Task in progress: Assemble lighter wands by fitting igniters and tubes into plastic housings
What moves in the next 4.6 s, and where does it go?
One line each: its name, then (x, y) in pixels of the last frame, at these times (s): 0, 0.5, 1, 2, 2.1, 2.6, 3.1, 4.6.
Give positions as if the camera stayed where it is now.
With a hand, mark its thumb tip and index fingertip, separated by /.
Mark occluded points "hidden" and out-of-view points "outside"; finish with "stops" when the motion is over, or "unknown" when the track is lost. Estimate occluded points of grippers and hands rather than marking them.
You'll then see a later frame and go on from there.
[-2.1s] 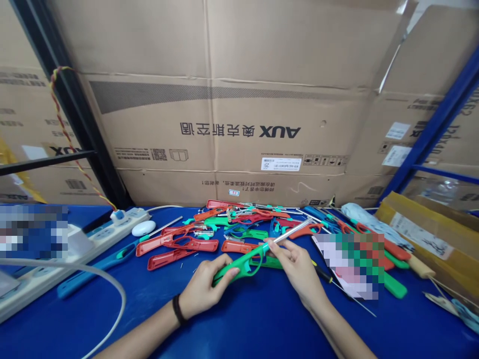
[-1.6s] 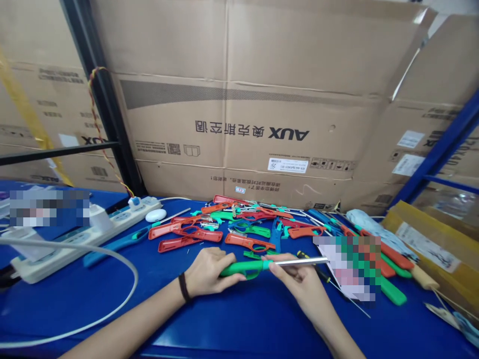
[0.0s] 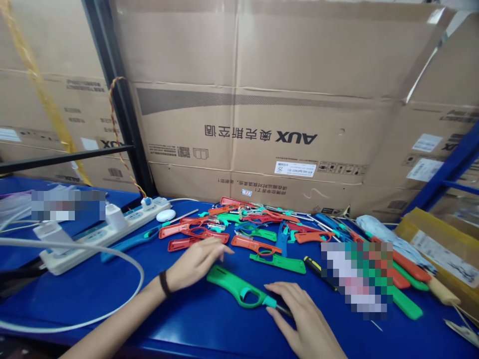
green lighter wand with metal tube: (247, 292) (249, 289) (253, 285) (252, 287) (252, 287) (253, 287) (252, 286) (268, 290)
black and yellow screwdriver: (320, 272) (320, 272) (320, 272) (320, 272) (320, 272) (320, 272) (320, 272) (245, 225)
tiny silver screw: hidden hidden (197, 249) (216, 268) (216, 269) (219, 271) (218, 272) hidden
left hand: (223, 249)/(232, 257) (194, 254)/(194, 252) (196, 247)/(194, 249) (216, 265)/(214, 268) (216, 267)/(215, 269) (217, 269)/(217, 271) (216, 274)/(218, 276) (244, 291)/(246, 269)
right hand: (273, 307)/(263, 290) (273, 294)/(266, 288) (275, 292)/(269, 285) (275, 293)/(269, 286) (276, 293)/(268, 286) (275, 293)/(269, 286) (275, 292)/(268, 285) (253, 223)/(257, 195)

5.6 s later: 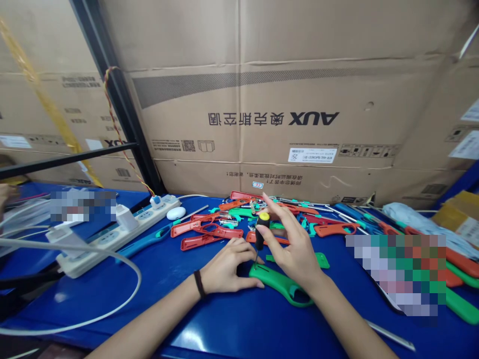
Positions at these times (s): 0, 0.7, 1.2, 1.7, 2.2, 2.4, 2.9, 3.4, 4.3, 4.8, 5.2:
right hand: (263, 227)/(262, 197) (263, 223)/(260, 226) (270, 217)/(260, 219) (260, 222)/(262, 221) (270, 215)/(258, 222) (259, 223)/(265, 221) (273, 214)/(256, 224) (266, 219)/(254, 227) (257, 227)/(252, 229) (258, 226)/(253, 230) (263, 222)/(253, 231)

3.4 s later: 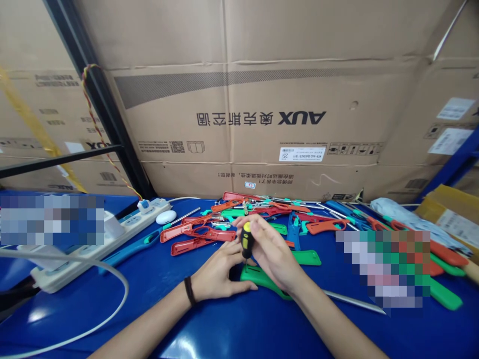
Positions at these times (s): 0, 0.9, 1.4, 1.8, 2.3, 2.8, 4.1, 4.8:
green lighter wand with metal tube: (275, 285) (276, 290) (275, 292) (276, 292) (277, 290) (276, 296) (192, 336) (150, 233)
black and yellow screwdriver: (247, 241) (245, 244) (247, 243) (248, 239) (253, 237) (253, 241) (317, 234) (277, 287)
left hand: (257, 290)/(255, 268) (257, 289)/(258, 270) (256, 290)/(257, 271) (258, 293)/(258, 272) (258, 295)/(260, 270) (258, 293)/(258, 272) outside/(172, 337) (140, 228)/(135, 229)
right hand: (254, 220)/(243, 229) (245, 230)/(241, 231) (246, 228)/(242, 232) (251, 224)/(242, 233) (261, 218)/(244, 228) (232, 233)/(257, 237) (296, 223)/(302, 226) (263, 303)/(264, 286)

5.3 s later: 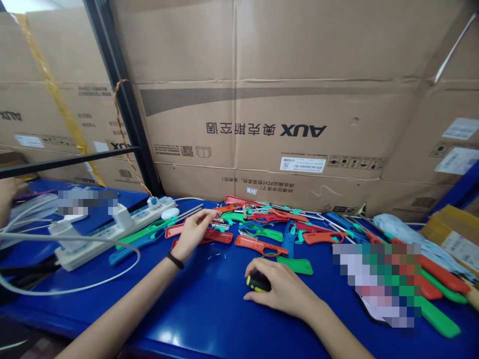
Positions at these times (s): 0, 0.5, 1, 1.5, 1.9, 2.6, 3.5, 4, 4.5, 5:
black and yellow screwdriver: (260, 283) (266, 277) (266, 278) (290, 277) stops
red plastic housing half: (216, 235) (214, 235) (218, 229) (230, 254) (230, 254) (246, 240) (237, 268) (236, 268) (243, 270) (243, 270)
red plastic housing half: (187, 242) (187, 242) (187, 242) (187, 242) (200, 238) (244, 297) stops
left hand: (215, 212)/(217, 214) (202, 234)/(210, 227) (210, 234)/(216, 225) (206, 224)/(210, 224) (203, 241)/(201, 236) (234, 312)/(240, 290) (230, 236)/(231, 239) (257, 205)/(257, 203) unknown
right hand: (248, 300)/(247, 282) (262, 275)/(250, 276) (262, 279)/(251, 277) (277, 274)/(265, 274) (266, 269)/(255, 265) (267, 248)/(267, 250) (258, 271)/(262, 277) (258, 267)/(261, 276) (257, 268)/(261, 276) (259, 259)/(262, 268)

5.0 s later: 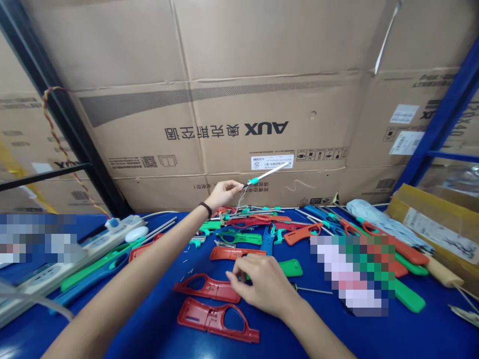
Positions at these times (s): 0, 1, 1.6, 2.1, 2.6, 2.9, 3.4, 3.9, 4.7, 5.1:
metal tube with teal collar and igniter wires: (259, 178) (263, 229) (253, 236) (256, 235) (258, 234) (257, 236) (258, 241) (257, 238) (253, 246) (250, 251)
left hand: (245, 187)/(246, 190) (222, 240)/(234, 243) (220, 249)/(232, 245) (226, 255)/(223, 243) (218, 246)/(226, 235) (219, 242)/(222, 238) (220, 246)/(223, 240) (218, 243)/(219, 239) (227, 256)/(234, 247) (229, 264)/(236, 256)
right hand: (233, 272)/(236, 282) (261, 227)/(261, 225) (252, 234)/(252, 234) (254, 233)/(257, 231) (257, 232)/(260, 230) (254, 233)/(259, 234) (251, 233)/(257, 241) (253, 233)/(257, 236) (244, 242)/(253, 249) (243, 244)/(250, 253)

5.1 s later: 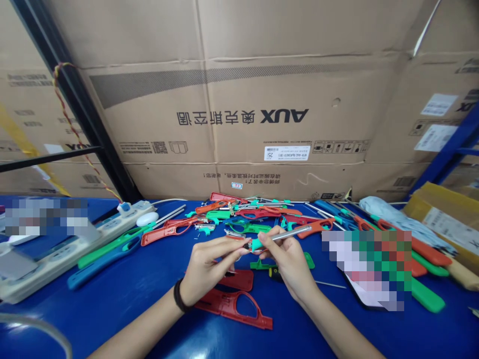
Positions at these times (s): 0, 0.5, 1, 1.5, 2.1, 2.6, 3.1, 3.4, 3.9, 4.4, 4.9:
metal tube with teal collar and igniter wires: (266, 241) (273, 234) (277, 229) (279, 228) (276, 230) (276, 230) (274, 232) (266, 243) stops
left hand: (244, 252)/(252, 245) (238, 238)/(249, 230) (243, 239)/(241, 243) (241, 237)/(235, 248) (238, 235)/(232, 247) (235, 231)/(233, 242) (239, 236)/(239, 244) (245, 249)/(248, 255) (244, 250)/(248, 255) (244, 250)/(246, 257) (244, 247)/(250, 251)
right hand: (259, 233)/(265, 243) (265, 231)/(272, 235) (273, 222)/(279, 228) (275, 221)/(281, 229) (272, 223)/(280, 233) (272, 222)/(279, 232) (269, 224)/(277, 234) (260, 232)/(267, 241) (258, 235)/(266, 242) (257, 236)/(265, 245) (261, 233)/(270, 241)

